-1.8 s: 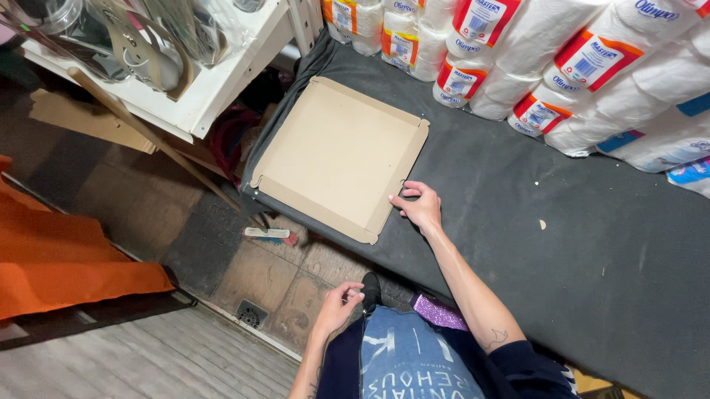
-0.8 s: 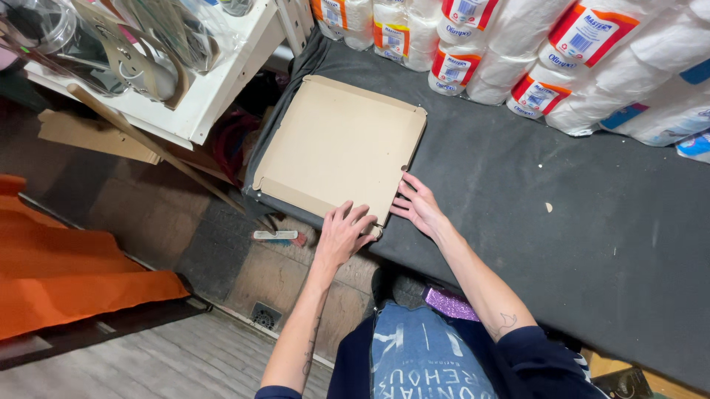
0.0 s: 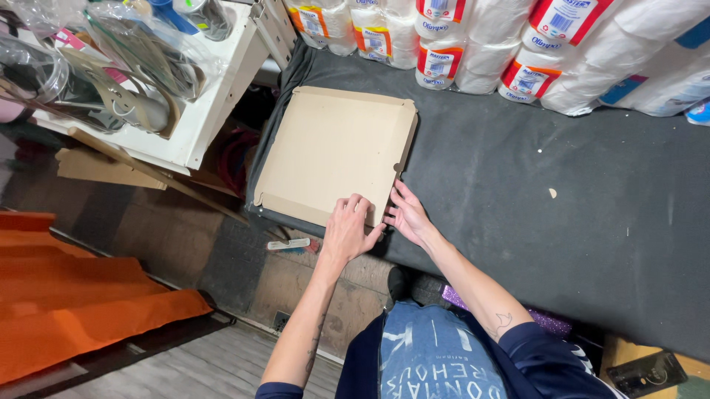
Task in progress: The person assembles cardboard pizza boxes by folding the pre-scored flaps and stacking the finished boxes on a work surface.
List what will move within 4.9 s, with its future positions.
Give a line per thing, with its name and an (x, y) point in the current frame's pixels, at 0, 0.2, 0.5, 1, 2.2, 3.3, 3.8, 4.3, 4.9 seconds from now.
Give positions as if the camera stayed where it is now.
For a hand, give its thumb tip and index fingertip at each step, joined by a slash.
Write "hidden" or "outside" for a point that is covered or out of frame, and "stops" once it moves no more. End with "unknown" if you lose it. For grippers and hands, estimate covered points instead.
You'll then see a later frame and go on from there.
brown cardboard pizza box: (336, 156) (338, 158) (340, 158) (343, 158) (454, 197) (526, 200) (523, 196) stops
left hand: (382, 227)/(368, 214) (383, 221)/(370, 212) (385, 213)/(377, 216) (388, 224)/(378, 213) (379, 190)/(366, 182) (438, 191)/(449, 175) (534, 299)/(541, 277) (555, 276)/(544, 278) (497, 274)/(500, 261)
right hand: (389, 190)/(388, 178) (381, 192)/(398, 171) (385, 184)/(389, 173) (395, 182)/(390, 175) (523, 238)/(535, 218) (593, 263)/(619, 227) (573, 295)/(582, 281) (572, 291)/(577, 291) (574, 289)/(577, 284)

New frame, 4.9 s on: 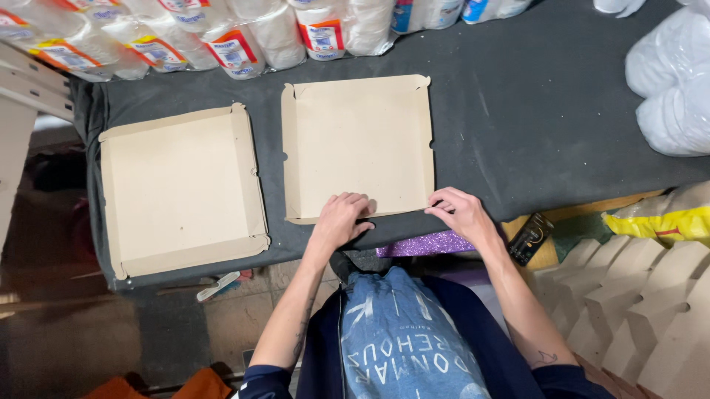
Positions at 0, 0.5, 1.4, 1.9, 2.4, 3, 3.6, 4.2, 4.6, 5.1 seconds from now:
brown cardboard pizza box: (357, 147) (346, 149) (344, 140) (347, 141) (343, 153) (343, 146) (351, 147) (344, 148) (339, 147) (339, 145)
left hand: (371, 228)/(368, 215) (372, 252)/(384, 238) (366, 218)/(366, 220) (308, 217)/(307, 213) (368, 237)/(382, 225) (364, 218)/(365, 220) (331, 244)/(345, 230) (356, 221)/(353, 225) (358, 219)/(355, 223) (358, 221)/(361, 221)
right hand: (430, 210)/(430, 205) (397, 218)/(381, 193) (376, 227)/(378, 226) (413, 202)/(409, 198) (398, 215)/(390, 207) (375, 226)/(378, 218) (412, 193)/(401, 190) (381, 237)/(384, 234) (376, 231)/(378, 230) (370, 226)/(372, 225)

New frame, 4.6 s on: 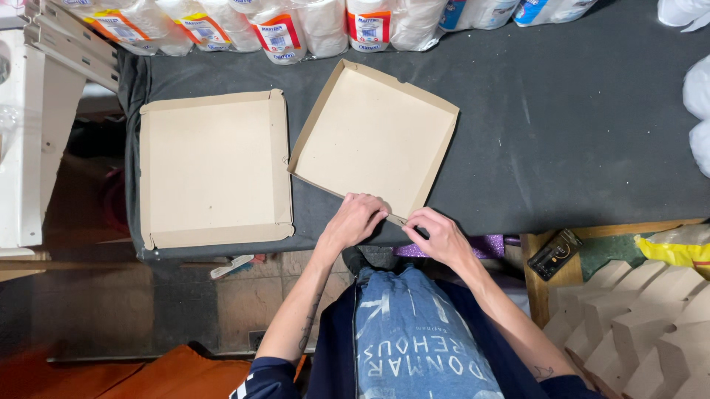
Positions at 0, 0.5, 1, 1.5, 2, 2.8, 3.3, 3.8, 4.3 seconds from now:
brown cardboard pizza box: (374, 141) (374, 139) (384, 150) (477, 118) (573, 115) (581, 120) stops
brown cardboard pizza box: (215, 170) (215, 170) (215, 170) (215, 170) (215, 170) (215, 170) (215, 170) (206, 179) (202, 178)
left hand: (389, 215)/(385, 219) (390, 218)/(392, 218) (375, 216)/(376, 216) (396, 178)/(404, 168) (527, 134)/(507, 110) (479, 179)/(489, 165) (366, 278)/(375, 274) (310, 291)/(317, 285) (291, 275)/(295, 267)
right hand: (406, 229)/(408, 229) (400, 224)/(402, 223) (463, 210)/(467, 193) (570, 183)/(564, 163) (675, 166)/(677, 166) (605, 142)/(615, 141) (322, 209)/(314, 190) (269, 194)/(277, 176) (264, 193)/(280, 176)

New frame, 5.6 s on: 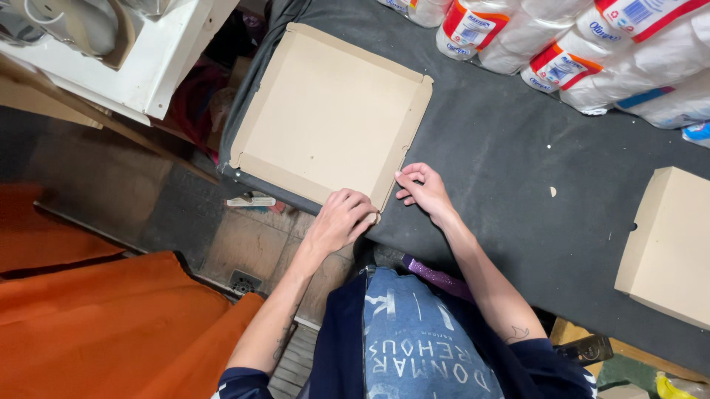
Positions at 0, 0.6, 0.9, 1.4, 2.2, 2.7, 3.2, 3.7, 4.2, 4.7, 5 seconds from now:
brown cardboard pizza box: (332, 122) (381, 137) (458, 193) (570, 183) (526, 188) (527, 189) (525, 186) (531, 178) (538, 210) (504, 198) (501, 194)
left hand: (372, 219)/(372, 213) (341, 197)/(321, 180) (368, 175)/(359, 165) (459, 169)/(460, 156) (530, 260)/(540, 244) (547, 267)/(531, 267) (547, 272)/(534, 271) (459, 249)/(457, 245) (491, 298)/(503, 290) (522, 280)/(518, 280) (521, 275)/(520, 275)
right hand: (397, 174)/(403, 173) (443, 182)/(447, 159) (525, 244)/(534, 218) (639, 256)/(654, 245) (567, 286)/(572, 275) (567, 284)/(570, 277) (556, 281)/(568, 269) (580, 257)/(577, 244) (520, 310)/(527, 304) (548, 298)/(549, 295) (542, 288)/(543, 287)

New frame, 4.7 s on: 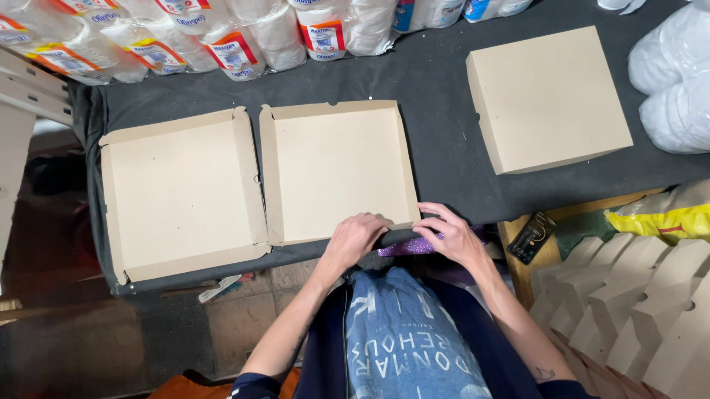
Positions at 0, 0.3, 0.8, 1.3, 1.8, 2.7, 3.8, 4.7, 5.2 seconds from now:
brown cardboard pizza box: (338, 171) (335, 169) (346, 164) (338, 155) (345, 146) (355, 148) (348, 156) (346, 155) (356, 144)
left hand: (389, 228)/(391, 229) (388, 224)/(391, 223) (337, 255)/(340, 235) (322, 240)/(326, 233) (371, 220)/(367, 224) (332, 240)/(340, 233) (375, 227)/(375, 232) (385, 228)/(380, 225) (368, 218)/(375, 215)
right hand: (417, 229)/(417, 226) (409, 224)/(410, 222) (438, 190)/(430, 189) (361, 243)/(357, 226) (388, 232)/(392, 231) (432, 186)/(425, 175) (398, 233)/(403, 230) (399, 232)/(400, 216) (426, 210)/(434, 180)

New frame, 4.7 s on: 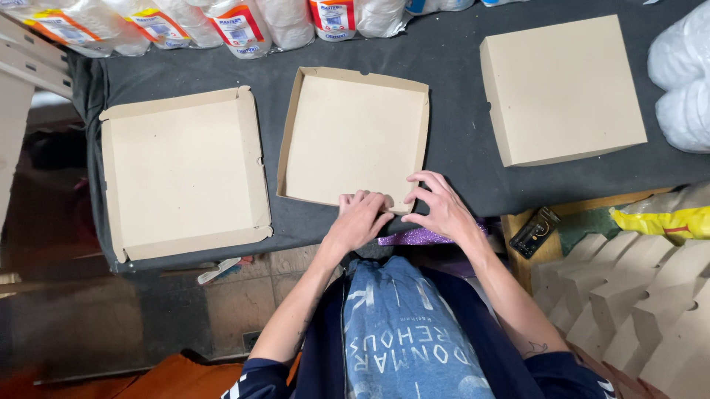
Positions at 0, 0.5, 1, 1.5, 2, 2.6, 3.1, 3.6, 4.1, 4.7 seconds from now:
brown cardboard pizza box: (354, 140) (365, 128) (408, 131) (532, 116) (548, 89) (560, 97) (557, 92) (563, 103) stops
left hand: (392, 215)/(387, 212) (377, 202)/(384, 200) (331, 172)/(341, 151) (483, 126)/(468, 124) (523, 102)/(483, 93) (500, 87)/(480, 80) (498, 96)/(469, 83) (365, 237)/(364, 230) (302, 288)/(303, 283) (243, 265)/(230, 258)
right hand: (405, 219)/(408, 204) (434, 198)/(444, 168) (521, 161)/(534, 144) (676, 127)/(660, 134) (648, 82)/(668, 85) (642, 92)/(655, 96) (668, 87)/(677, 87) (361, 168)/(352, 157) (240, 193)/(247, 171) (234, 173)/(248, 170)

